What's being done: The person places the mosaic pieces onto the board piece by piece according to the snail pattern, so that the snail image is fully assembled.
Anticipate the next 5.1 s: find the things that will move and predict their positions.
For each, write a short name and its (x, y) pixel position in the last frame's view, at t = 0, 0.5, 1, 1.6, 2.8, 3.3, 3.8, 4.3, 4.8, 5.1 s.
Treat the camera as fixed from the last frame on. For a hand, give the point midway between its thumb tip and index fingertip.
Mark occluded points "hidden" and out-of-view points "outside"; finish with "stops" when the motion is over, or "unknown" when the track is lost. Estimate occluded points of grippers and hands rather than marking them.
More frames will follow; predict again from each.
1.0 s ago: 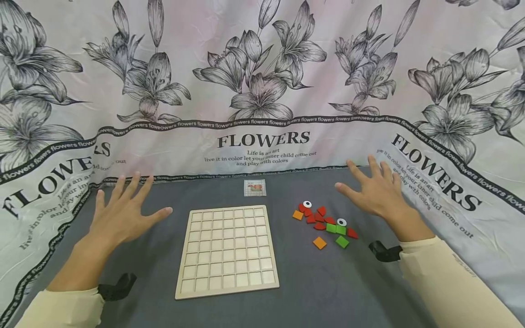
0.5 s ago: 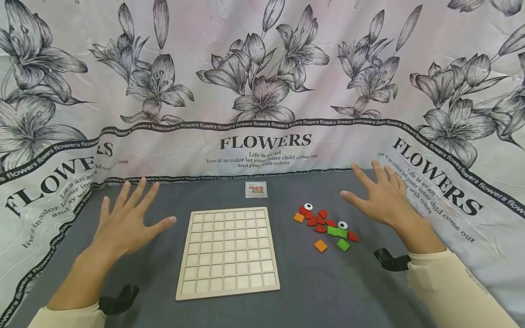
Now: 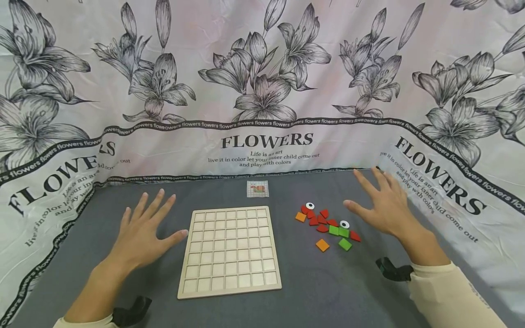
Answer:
red quarter-circle tile: (354, 236) (354, 236) (354, 236) hidden (354, 236) (356, 227) (346, 221) (328, 215) (296, 215) (278, 215)
left hand: (186, 212) (199, 233) (203, 250) (203, 261) (202, 257) stops
right hand: (353, 185) (354, 196) (352, 206) (354, 220) (354, 234) (356, 226) (346, 221) (328, 217) (297, 215) (277, 216)

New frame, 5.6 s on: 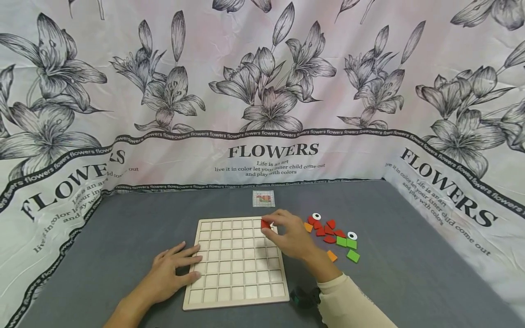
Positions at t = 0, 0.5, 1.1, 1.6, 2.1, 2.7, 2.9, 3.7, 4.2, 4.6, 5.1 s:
red quarter-circle tile: (266, 224) (263, 234) (258, 242) stops
right hand: (265, 225) (264, 234) (261, 240) (261, 238) (274, 222) (317, 209) (327, 211) (330, 228) (324, 239) (324, 241) (324, 243)

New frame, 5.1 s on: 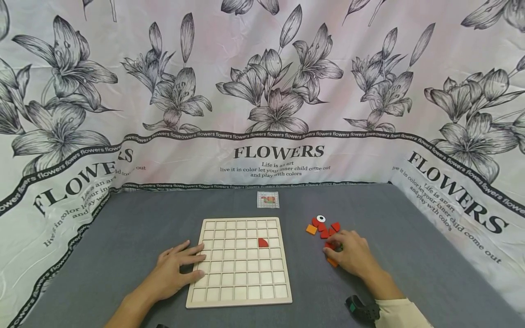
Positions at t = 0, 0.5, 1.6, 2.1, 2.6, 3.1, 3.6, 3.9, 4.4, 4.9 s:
red quarter-circle tile: (330, 245) (329, 246) (300, 235) (277, 237) (264, 243) (263, 251) stops
right hand: (328, 246) (327, 246) (299, 237) (277, 239) (265, 243) (265, 251) (268, 250) (268, 251) (274, 240) (302, 235)

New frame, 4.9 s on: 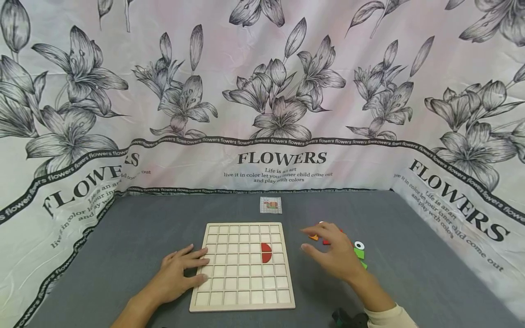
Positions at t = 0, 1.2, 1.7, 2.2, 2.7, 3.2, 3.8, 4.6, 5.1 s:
orange square tile: (337, 266) (337, 266) (336, 265) (333, 261) (323, 250) (303, 240) (274, 231) (257, 238) (255, 246)
right hand: (306, 239) (331, 258) (331, 261) (331, 258) (323, 252) (304, 242) (275, 233) (258, 239) (256, 244)

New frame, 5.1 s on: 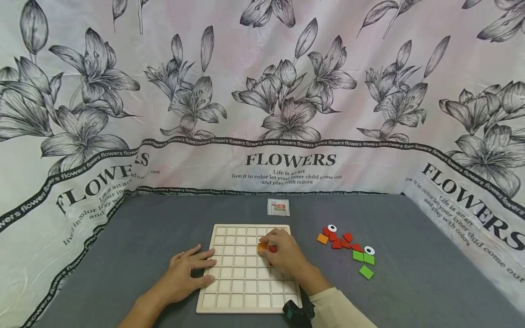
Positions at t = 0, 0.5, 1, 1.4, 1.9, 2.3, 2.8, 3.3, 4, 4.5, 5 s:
right hand: (263, 246) (265, 247) (266, 242) (280, 229) (303, 218) (322, 213) (327, 222) (324, 231) (324, 237) (326, 237) (321, 233)

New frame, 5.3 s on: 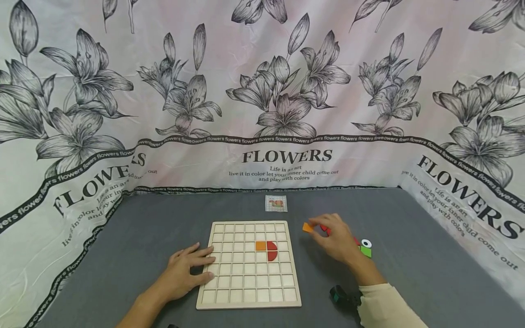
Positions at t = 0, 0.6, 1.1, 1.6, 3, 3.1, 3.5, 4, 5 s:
orange square tile: (308, 227) (296, 226) (281, 228) (267, 233) (261, 255) stops
right hand: (313, 227) (301, 225) (287, 227) (271, 233) (266, 250) (266, 251) (267, 246) (287, 231) (329, 223)

